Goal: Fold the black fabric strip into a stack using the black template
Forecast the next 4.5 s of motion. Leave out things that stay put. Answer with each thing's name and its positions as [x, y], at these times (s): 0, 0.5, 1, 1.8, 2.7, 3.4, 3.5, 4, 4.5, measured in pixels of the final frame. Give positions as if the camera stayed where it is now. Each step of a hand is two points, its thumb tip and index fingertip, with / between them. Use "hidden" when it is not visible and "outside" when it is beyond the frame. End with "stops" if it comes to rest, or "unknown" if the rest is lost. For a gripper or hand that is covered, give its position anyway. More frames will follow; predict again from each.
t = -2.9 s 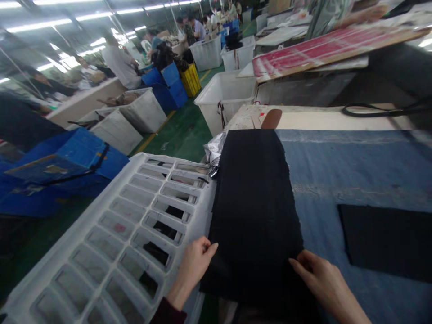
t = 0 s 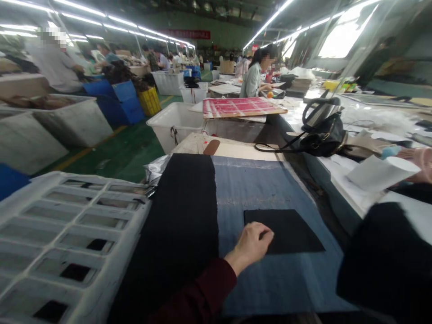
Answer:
black fabric piece: hidden [184, 307] [155, 314] [165, 288] [168, 288] [169, 289] [170, 288] [164, 293] [174, 280]

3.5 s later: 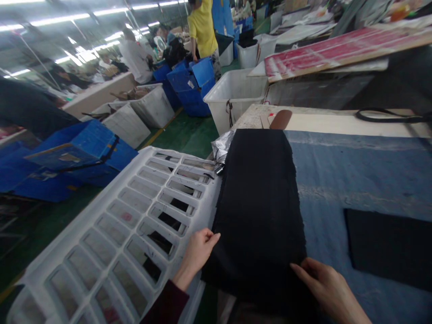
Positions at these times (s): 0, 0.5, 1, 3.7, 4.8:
black fabric piece: [255, 272] [249, 274] [256, 263] hidden hidden
black fabric piece: [395, 248] [395, 248] [422, 254] [271, 308] [254, 278]
right hand: [291, 265]/[301, 282] [296, 264]/[304, 277] [382, 250]/[383, 250] [328, 315]/[313, 307] [296, 269]/[304, 286]

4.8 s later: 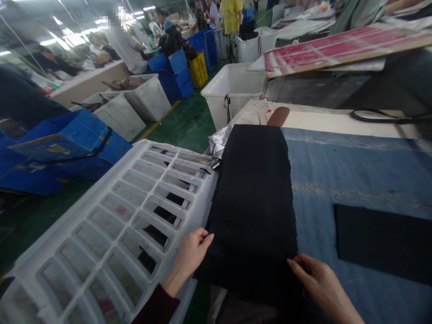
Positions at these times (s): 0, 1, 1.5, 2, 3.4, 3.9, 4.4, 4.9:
black fabric piece: [247, 268] [244, 268] [244, 267] [244, 256] [244, 256] [244, 256] hidden hidden
black fabric piece: [388, 241] [388, 241] [388, 241] [406, 245] hidden [288, 281] [252, 304] [253, 274]
right hand: [287, 260]/[293, 275] [291, 257]/[294, 269] [292, 257]/[295, 268] [366, 238]/[366, 238] unknown

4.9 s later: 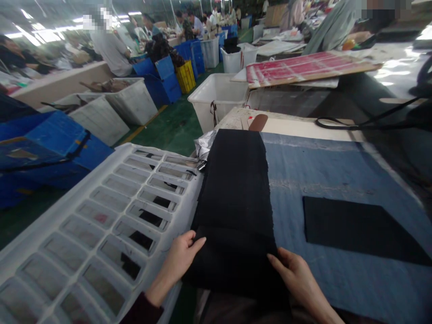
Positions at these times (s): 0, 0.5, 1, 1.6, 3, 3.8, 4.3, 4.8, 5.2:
black fabric piece: [235, 263] [228, 258] [228, 255] [234, 256] [267, 210] [267, 210] [267, 210] [267, 210] hidden
black fabric piece: [358, 228] [358, 228] [358, 228] [358, 228] [356, 228] outside outside [266, 279] [234, 292]
left hand: [205, 238]/[200, 246] [200, 233]/[194, 243] [201, 231]/[195, 241] [202, 232]/[195, 242] [240, 227]/[234, 222] [321, 224]/[325, 223] [391, 246]/[390, 246] [273, 228]/[307, 244] [207, 238]/[238, 248]
right hand: [269, 254]/[273, 266] [263, 248]/[271, 262] [264, 246]/[272, 260] [266, 246]/[270, 257] [329, 222]/[326, 223] outside unknown

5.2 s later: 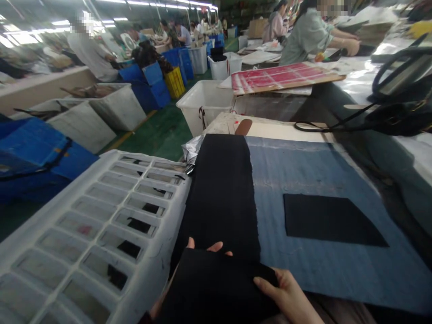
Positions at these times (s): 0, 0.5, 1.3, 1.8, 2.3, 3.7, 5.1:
black fabric piece: [219, 288] [214, 257] [211, 258] [212, 256] [214, 256] [230, 250] [230, 250]
black fabric piece: [329, 219] [329, 219] [329, 219] [329, 219] [329, 219] [331, 216] [287, 277]
left hand: [192, 238]/[223, 246] [189, 244]/[193, 239] [186, 241]/[178, 251] [188, 239]/[179, 251] [190, 241]/[180, 251] [230, 227]/[228, 223] unknown
right hand: [255, 279]/[256, 291] [245, 252]/[247, 259] [244, 241]/[253, 253] [245, 240]/[252, 251] [247, 241]/[252, 249] [306, 217]/[302, 219] [291, 270]/[284, 260]

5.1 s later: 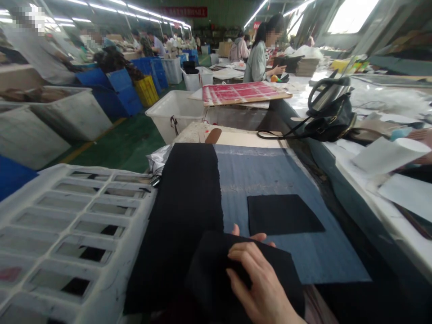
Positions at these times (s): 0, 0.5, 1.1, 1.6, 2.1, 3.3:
black fabric piece: [233, 274] [167, 304] [175, 279] [175, 278] [177, 279] [181, 265]
right hand: [237, 267]/[232, 259] [221, 280]/[229, 292] [209, 253]/[218, 263] [210, 251]/[219, 260] [211, 251]/[217, 259] [257, 217]/[259, 216]

